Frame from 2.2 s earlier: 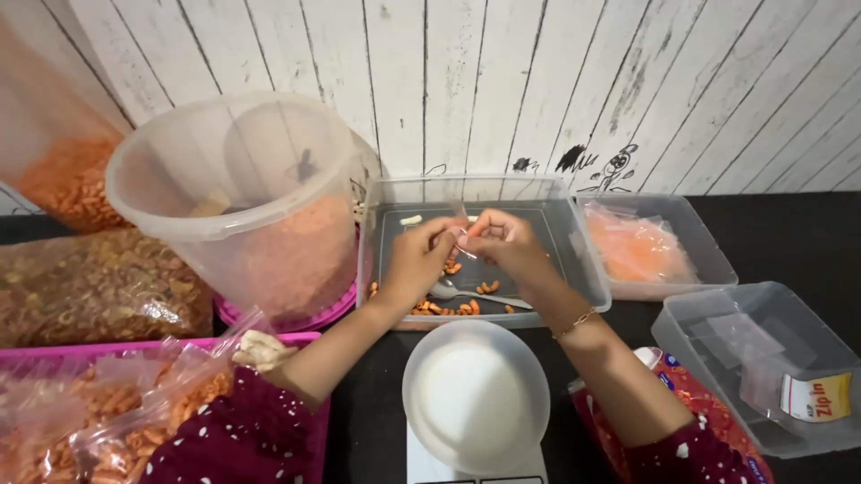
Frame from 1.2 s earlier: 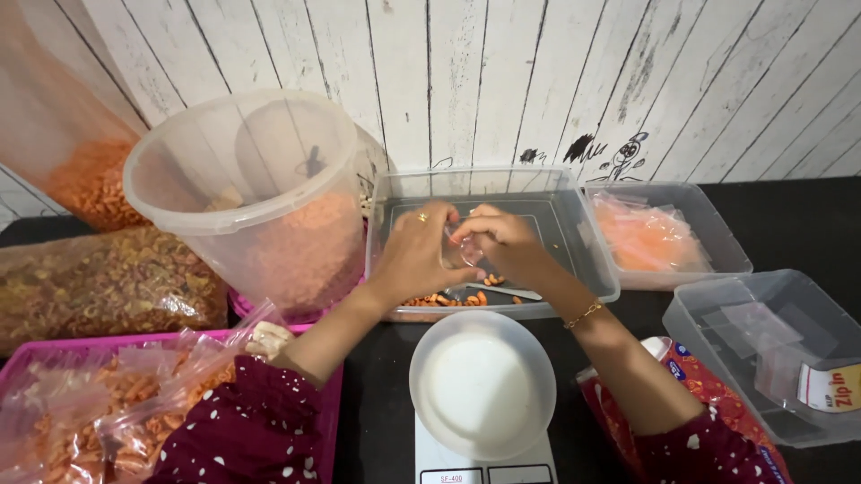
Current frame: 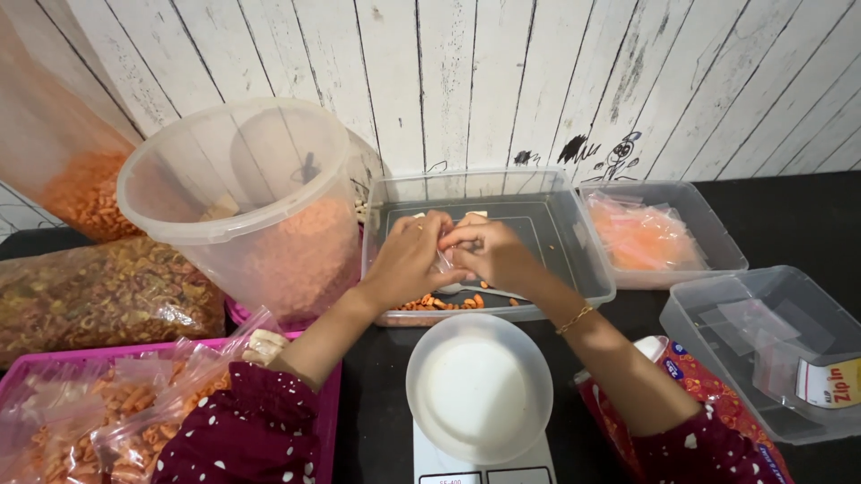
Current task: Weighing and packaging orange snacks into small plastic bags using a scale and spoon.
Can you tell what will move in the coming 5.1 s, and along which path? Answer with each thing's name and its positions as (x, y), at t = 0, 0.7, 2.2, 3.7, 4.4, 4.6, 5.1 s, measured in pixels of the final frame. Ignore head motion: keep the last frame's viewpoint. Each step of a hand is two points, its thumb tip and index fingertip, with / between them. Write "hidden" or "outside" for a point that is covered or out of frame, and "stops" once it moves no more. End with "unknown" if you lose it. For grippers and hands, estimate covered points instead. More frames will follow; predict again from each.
small clear zip bag: (443, 258) (437, 243) (413, 231) (424, 244) (416, 233) stops
metal spoon: (482, 289) (482, 289) (451, 287) (445, 228) (480, 226) (486, 271) (423, 298)
left hand: (468, 279)/(450, 231) (455, 258)/(436, 225) (438, 243)/(415, 228) (457, 273)/(434, 239) (443, 247)/(421, 227) (445, 243)/(419, 221) (445, 250)/(419, 228)
right hand: (453, 258)/(442, 249) (445, 251)/(443, 247) (487, 296)/(490, 287) (473, 225)/(478, 210) (523, 232)/(519, 224) (517, 270)/(517, 270) (444, 297)/(437, 303)

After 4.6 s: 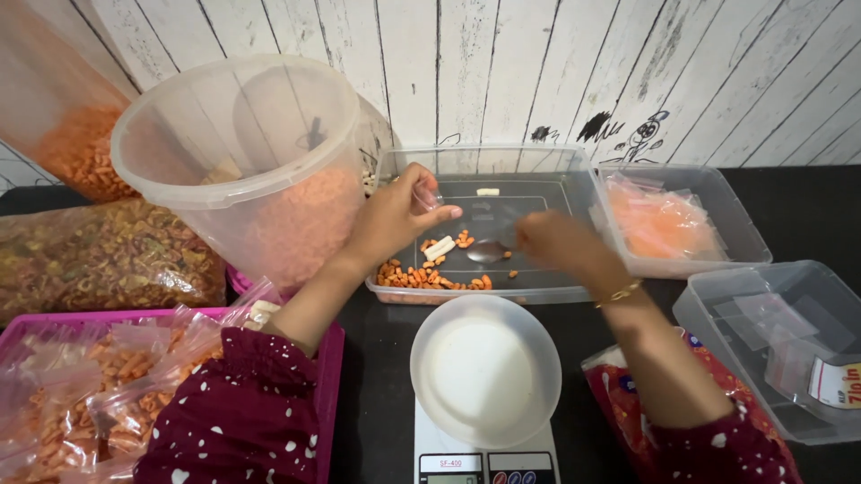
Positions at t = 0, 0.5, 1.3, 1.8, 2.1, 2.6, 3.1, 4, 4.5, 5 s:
small clear zip bag: (426, 202) (428, 206) (440, 235) (433, 209) (435, 210) (412, 197) (407, 188) (413, 201) (444, 234) (441, 218)
metal spoon: (506, 250) (442, 277) (496, 228) (459, 207) (461, 213) (485, 239) (479, 249) (465, 268) (491, 224) (465, 217)
left hand: (456, 216)/(429, 192) (456, 224)/(429, 199) (464, 266)/(445, 224) (468, 226)/(446, 198) (469, 232)/(450, 202) (445, 206)/(424, 192) (437, 196)/(415, 178) (445, 221)/(424, 197) (458, 259)/(449, 228) (471, 238)/(464, 203)
right hand: (529, 248)/(528, 247) (452, 273)/(444, 279) (510, 226)/(518, 233) (488, 194)/(491, 215) (493, 185)/(493, 210) (519, 237)/(525, 236) (467, 251)/(445, 249) (498, 259)/(490, 263) (525, 221)/(519, 225) (504, 199)/(496, 217)

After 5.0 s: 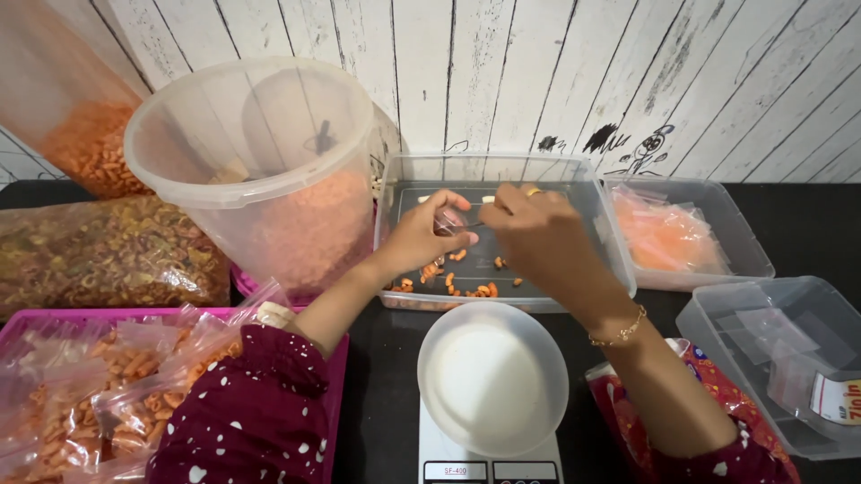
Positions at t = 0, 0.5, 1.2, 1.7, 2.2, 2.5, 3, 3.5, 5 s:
small clear zip bag: (447, 225) (427, 210) (425, 207) (449, 233) (435, 221) (434, 216) (476, 231) (473, 265) (490, 340)
metal spoon: (472, 223) (490, 237) (473, 264) (488, 219) (491, 194) (491, 164) (461, 194) (454, 209) (513, 294)
left hand: (476, 245)/(470, 210) (453, 221)/(438, 191) (443, 224)/(435, 185) (454, 251)/(453, 200) (456, 243)/(448, 194) (463, 232)/(442, 173) (488, 249)/(477, 161) (402, 194)/(423, 172) (448, 294)/(436, 286)
right hand: (511, 206)/(502, 223) (527, 237)/(522, 238) (504, 257)/(506, 259) (511, 211)/(517, 214) (535, 196)/(533, 190) (496, 203)/(508, 216) (484, 233)/(484, 240) (494, 255)/(499, 258) (549, 317)/(547, 298)

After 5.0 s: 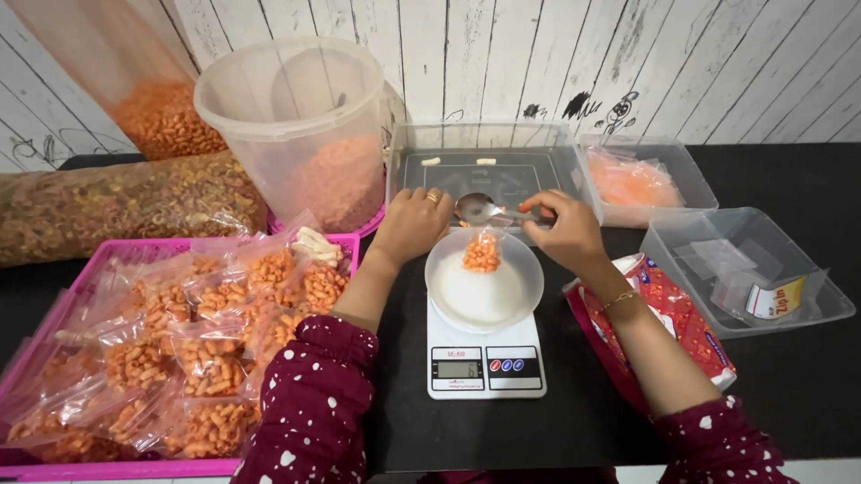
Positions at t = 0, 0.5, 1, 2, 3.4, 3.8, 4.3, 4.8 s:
small clear zip bag: (482, 250) (482, 250) (482, 259) (450, 140) (443, 176) (443, 178) (443, 170) (434, 172)
metal spoon: (499, 211) (493, 213) (475, 222) (458, 97) (509, 132) (481, 117) (497, 98) (500, 112)
left hand: (447, 215)/(437, 209) (434, 207)/(427, 200) (432, 207)/(427, 204) (478, 143)/(451, 140) (454, 183)/(443, 160) (458, 187)/(444, 161) (458, 183)/(444, 158) (450, 186)/(431, 159)
right hand: (528, 228)/(525, 212) (521, 227)/(522, 213) (503, 238)/(507, 224) (483, 138)/(491, 129) (548, 151)/(555, 163) (520, 144)/(524, 144) (542, 127)/(549, 128) (542, 122)/(549, 122)

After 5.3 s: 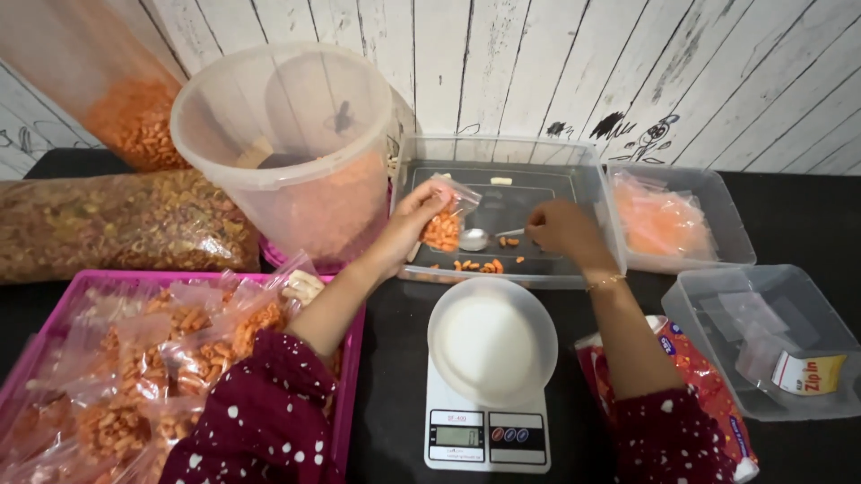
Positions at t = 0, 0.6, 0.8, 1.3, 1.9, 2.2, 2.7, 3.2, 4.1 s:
small clear zip bag: (445, 219) (465, 249) (479, 271) (487, 318) (487, 318) (487, 317) (476, 275) (395, 279) hidden
left hand: (445, 199)/(452, 197) (465, 225)/(474, 223) (446, 202)/(469, 212) (441, 202)/(460, 209) (446, 204)/(464, 212) (456, 216)/(467, 215) (476, 251)/(482, 237) (331, 130)/(352, 150) (114, 239)/(143, 231)
right hand: (529, 230)/(535, 234) (483, 240)/(488, 233) (493, 270)/(498, 269) (510, 271)/(515, 263) (512, 290)/(516, 280) (510, 293)/(514, 282) (499, 257)/(505, 255) (417, 249)/(417, 245) (259, 336)/(234, 301)

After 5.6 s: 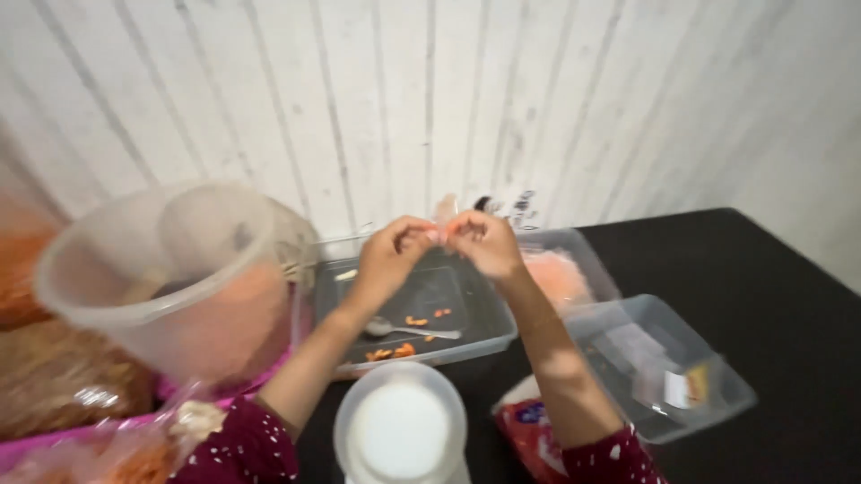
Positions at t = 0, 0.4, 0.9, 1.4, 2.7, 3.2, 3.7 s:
metal spoon: (405, 329) (405, 329) (405, 329) (405, 329) (377, 318) (378, 288) hidden
small clear zip bag: (443, 221) (405, 266) (397, 275) (390, 296) (336, 267) stops
left hand: (433, 241)/(432, 233) (392, 271)/(390, 278) (402, 311)/(391, 249) (400, 314)/(394, 274) (355, 275)/(342, 257) stops
right hand: (447, 242)/(446, 234) (411, 274)/(410, 270) (408, 279)/(390, 284) (395, 293)/(383, 289) (404, 330)/(396, 324) (401, 299)/(397, 294) (403, 289)/(399, 285)

